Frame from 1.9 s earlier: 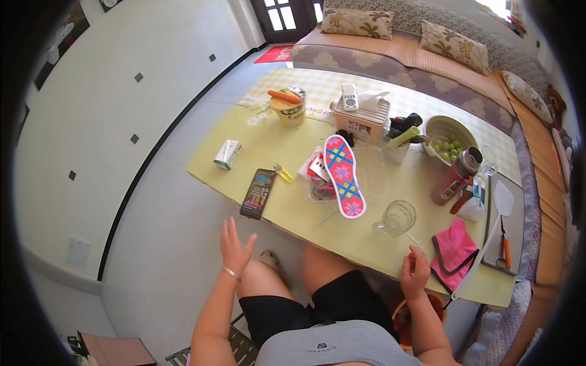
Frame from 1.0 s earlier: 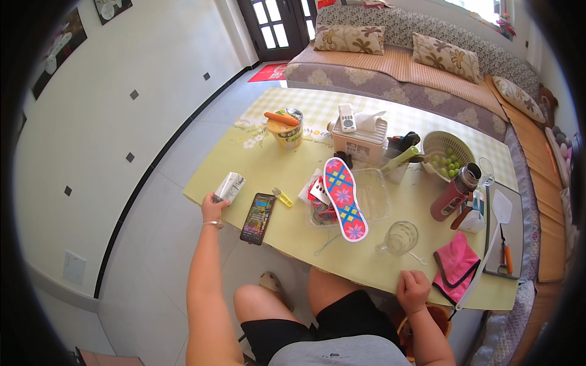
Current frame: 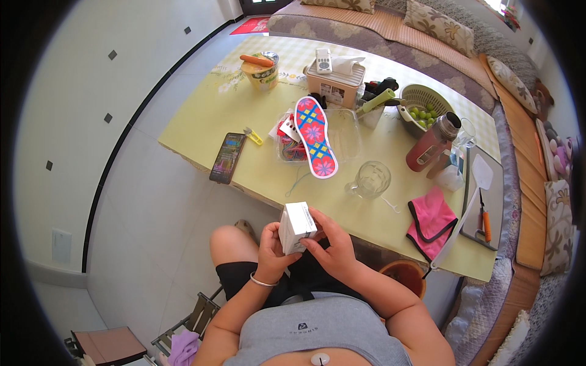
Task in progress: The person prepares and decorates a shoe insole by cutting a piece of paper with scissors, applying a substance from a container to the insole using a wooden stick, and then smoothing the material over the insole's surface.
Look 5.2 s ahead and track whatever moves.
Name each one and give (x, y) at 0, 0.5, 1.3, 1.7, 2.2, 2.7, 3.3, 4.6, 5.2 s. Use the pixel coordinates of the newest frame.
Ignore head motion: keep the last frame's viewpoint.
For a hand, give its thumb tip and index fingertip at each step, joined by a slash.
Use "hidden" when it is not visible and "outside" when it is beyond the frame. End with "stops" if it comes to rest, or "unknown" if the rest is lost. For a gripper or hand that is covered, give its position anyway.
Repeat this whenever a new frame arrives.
small white and green drink carton: (297, 228) (291, 232) (294, 240) (294, 240) (298, 245) (301, 273) (309, 243) (322, 197) (322, 197)
left hand: (302, 254)/(284, 225) (305, 255)/(289, 222) (308, 263)/(290, 238) (309, 259)/(288, 238) (307, 264)/(291, 240) (295, 264)/(310, 234) (320, 248)/(314, 227) (243, 195)/(243, 197) (247, 205)/(238, 189)
right hand: (303, 242)/(312, 209) (300, 249)/(303, 218) (308, 239)/(311, 223) (311, 233)/(316, 229) (313, 231)/(313, 224) (310, 253)/(307, 252) (323, 237)/(329, 235) (352, 221)/(352, 220) (351, 225)/(348, 221)

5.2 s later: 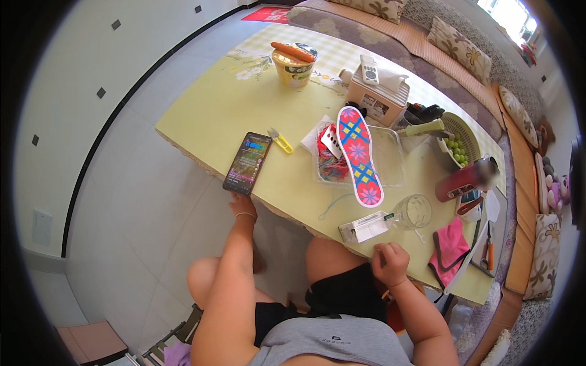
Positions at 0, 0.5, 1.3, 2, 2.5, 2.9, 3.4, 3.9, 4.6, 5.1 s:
wooden drawer with cream front: (240, 196) (235, 193) (235, 193) (236, 194) (240, 192) (244, 194) (238, 206) (227, 215) stops
left hand: (250, 209)/(242, 190) (245, 217)/(238, 192) (243, 217)/(236, 190) (242, 215)/(236, 194) (248, 199)/(245, 188) (266, 208)/(257, 195) (255, 225)/(248, 198) (237, 224)/(233, 219) (235, 201)/(238, 199) (245, 268)/(247, 261)

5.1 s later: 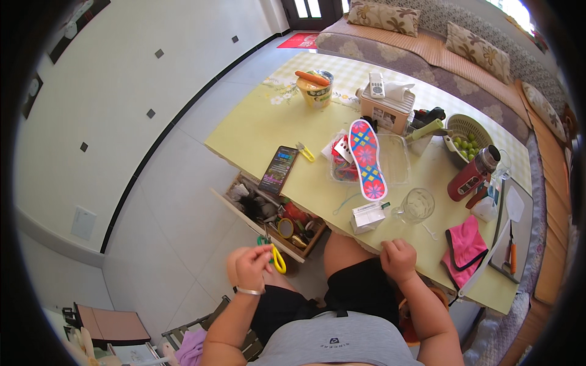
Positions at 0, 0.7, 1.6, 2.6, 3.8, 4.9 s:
small white and green drink carton: (368, 218) (368, 218) (363, 222) (364, 223) (371, 233) (371, 234)
scissors with green and yellow handles: (269, 245) (371, 263) (404, 252) (397, 241) (392, 237) (390, 237)
left hand: (268, 254)/(271, 248) (360, 314)/(380, 312) (364, 234)/(357, 216) (365, 234)/(356, 222) (382, 250)/(367, 219) (383, 249)/(364, 225)
right hand: (386, 248)/(384, 246) (349, 289)/(346, 267) (390, 270)/(407, 260) (382, 257)/(404, 247) (382, 254)/(393, 249) (382, 256)/(390, 248)

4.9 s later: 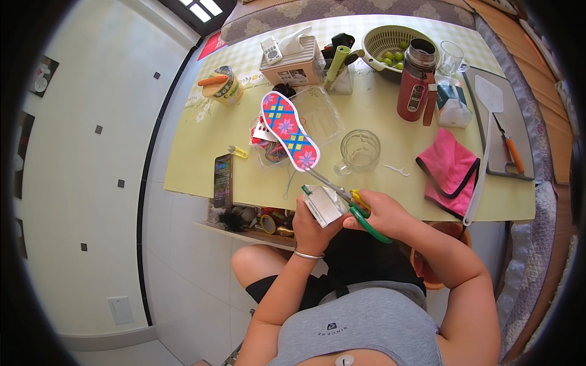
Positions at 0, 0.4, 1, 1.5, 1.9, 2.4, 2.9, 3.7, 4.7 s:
scissors with green and yellow handles: (348, 199) (347, 198) (355, 197) (358, 194) (360, 197) (361, 197) (360, 195) (354, 192) (355, 184)
left hand: (349, 212)/(315, 198) (349, 213)/(314, 197) (340, 227)/(320, 190) (332, 233)/(329, 189) (331, 233)/(329, 190) (331, 234)/(329, 188) (331, 234)/(329, 189) (333, 231)/(328, 190) (309, 225)/(304, 186)
right hand: (342, 225)/(359, 207) (342, 225)/(359, 208) (355, 231)/(374, 196) (362, 233)/(375, 187) (358, 227)/(376, 199) (358, 226)/(379, 201) (362, 222)/(382, 201) (353, 219)/(376, 195) (358, 211)/(378, 181)

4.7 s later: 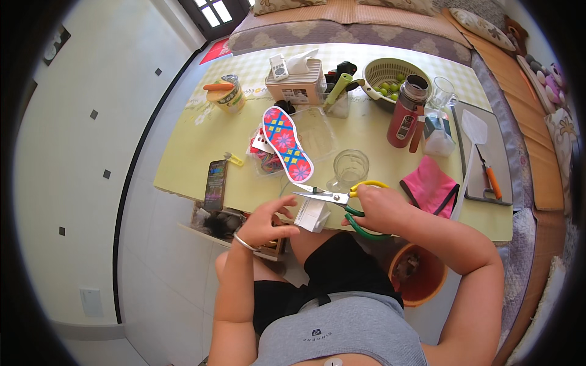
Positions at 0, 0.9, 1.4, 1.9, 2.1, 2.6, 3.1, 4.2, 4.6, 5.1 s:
small white and green drink carton: (311, 214) (311, 214) (311, 214) (311, 214) (311, 214) (311, 214) (313, 212) (316, 202) stops
scissors with green and yellow handles: (343, 199) (347, 193) (405, 198) (401, 189) (393, 186) (385, 184) stops
small green and white carton corner scrap: (309, 189) (284, 163) (251, 215) (252, 231) (258, 235) (354, 272) hidden hidden hidden hidden
left hand: (298, 232)/(296, 197) (281, 166)/(280, 166) (241, 216)/(245, 215) (248, 230)/(249, 228) (254, 235)/(254, 234) (345, 269)/(345, 264) (326, 233)/(301, 208) (268, 241)/(263, 234) (265, 236)/(263, 232) (267, 231)/(266, 227)
right hand: (344, 224)/(364, 198) (346, 219)/(368, 196) (396, 215)/(408, 205) (401, 212)/(412, 196) (395, 207)/(406, 188) (356, 248)/(340, 260) (407, 264)/(411, 262) (339, 225)/(335, 215) (325, 213)/(322, 204) (325, 208)/(323, 199)

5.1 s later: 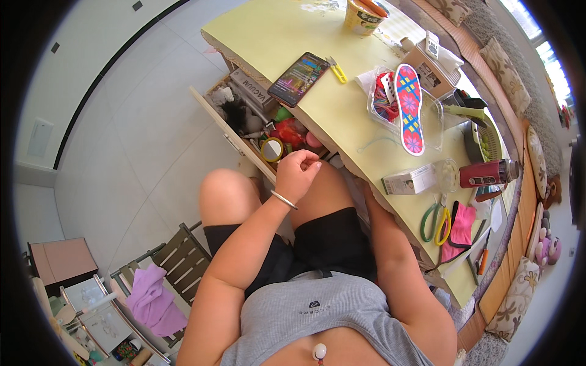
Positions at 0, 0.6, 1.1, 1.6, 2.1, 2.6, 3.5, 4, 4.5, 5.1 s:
left hand: (317, 164)/(316, 158) (320, 165)/(319, 161) (318, 171)/(315, 167) (324, 172)/(322, 168) (320, 172)/(317, 168) (321, 169)/(319, 166) (369, 229)/(370, 223) (367, 226)/(370, 223) (365, 233)/(369, 230) (351, 228)/(353, 226)
right hand: (356, 175)/(358, 166) (356, 171)/(359, 163) (353, 167)/(356, 160) (353, 168)/(356, 161) (355, 166)/(358, 160) (364, 165)/(366, 158) (365, 245)/(354, 237) (374, 232)/(378, 229) (369, 233)/(375, 237) (357, 225)/(362, 228)

